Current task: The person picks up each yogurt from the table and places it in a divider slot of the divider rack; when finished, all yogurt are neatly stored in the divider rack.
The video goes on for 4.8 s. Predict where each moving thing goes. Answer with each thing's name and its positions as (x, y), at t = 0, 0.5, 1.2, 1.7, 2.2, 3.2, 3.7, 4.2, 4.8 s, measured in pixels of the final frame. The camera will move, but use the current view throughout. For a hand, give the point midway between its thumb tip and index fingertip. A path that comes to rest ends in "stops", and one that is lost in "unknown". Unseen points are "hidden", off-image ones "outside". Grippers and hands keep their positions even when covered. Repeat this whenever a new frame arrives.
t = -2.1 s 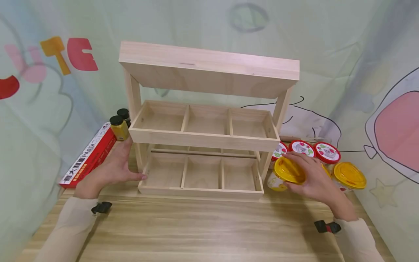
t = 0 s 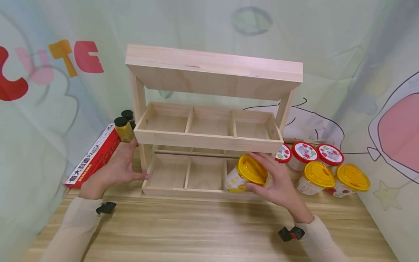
yellow-lidded yogurt cup: (245, 174) (229, 172) (202, 170) (192, 169) (183, 169) (168, 171) stops
right hand: (239, 169) (223, 167) (196, 165) (187, 163) (176, 164) (167, 169) (204, 168) (240, 169) (272, 166)

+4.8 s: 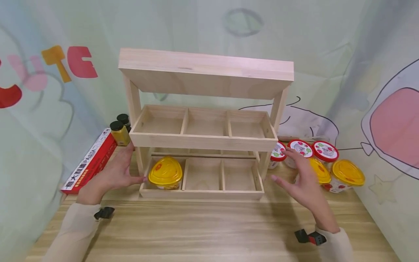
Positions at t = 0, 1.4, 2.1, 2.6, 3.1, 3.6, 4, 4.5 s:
yellow-lidded yogurt cup: (316, 174) (310, 174) (309, 174) (306, 171) (300, 168) (288, 170) (275, 171) (258, 173)
right hand: (268, 164) (295, 171) (297, 172) (296, 169) (290, 167) (277, 169) (265, 171) (248, 172)

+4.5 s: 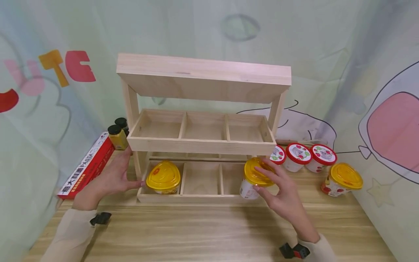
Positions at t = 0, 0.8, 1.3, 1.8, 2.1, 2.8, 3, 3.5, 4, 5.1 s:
yellow-lidded yogurt cup: (257, 177) (231, 174) (218, 173) (208, 174) (204, 177) stops
right hand: (246, 176) (221, 173) (207, 172) (196, 176) (193, 182) (204, 182) (216, 179) (245, 174) (269, 171) (321, 169)

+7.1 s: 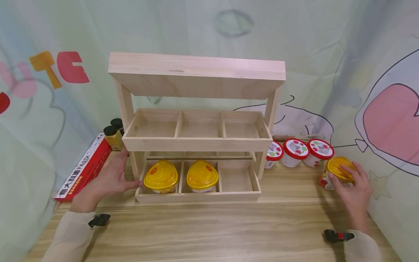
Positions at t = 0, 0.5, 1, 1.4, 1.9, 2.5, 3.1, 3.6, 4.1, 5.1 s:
yellow-lidded yogurt cup: (338, 173) (338, 173) (338, 172) (334, 169) (320, 166) (297, 165) (278, 167) (268, 171) (255, 171) (239, 175)
right hand: (326, 169) (327, 168) (327, 167) (323, 166) (308, 165) (286, 169) (269, 172) (258, 176) (244, 174) (230, 181)

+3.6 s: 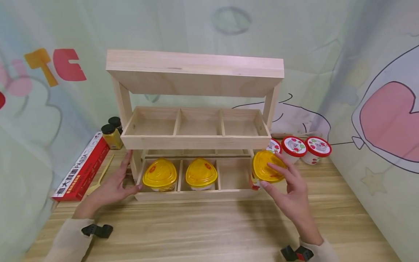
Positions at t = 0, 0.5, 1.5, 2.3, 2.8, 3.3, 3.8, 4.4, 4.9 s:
yellow-lidded yogurt cup: (266, 169) (253, 169) (237, 173) stops
right hand: (257, 173) (242, 172) (229, 178) (251, 171) (260, 164) (263, 157) (260, 153) (257, 151) (257, 152)

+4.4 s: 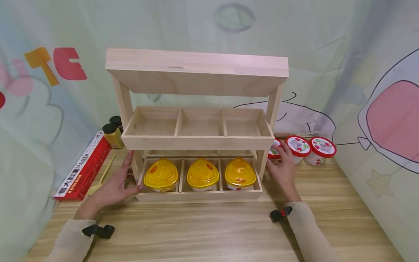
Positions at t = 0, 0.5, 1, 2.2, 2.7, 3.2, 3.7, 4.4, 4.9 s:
red-lidded yogurt cup: (274, 153) (274, 152) (278, 146) (304, 117) (290, 115) (263, 111) (232, 111) (192, 112) (171, 112)
right hand: (259, 151) (259, 152) (265, 146) (295, 119) (282, 116) (255, 114) (226, 115) (188, 116) (168, 116)

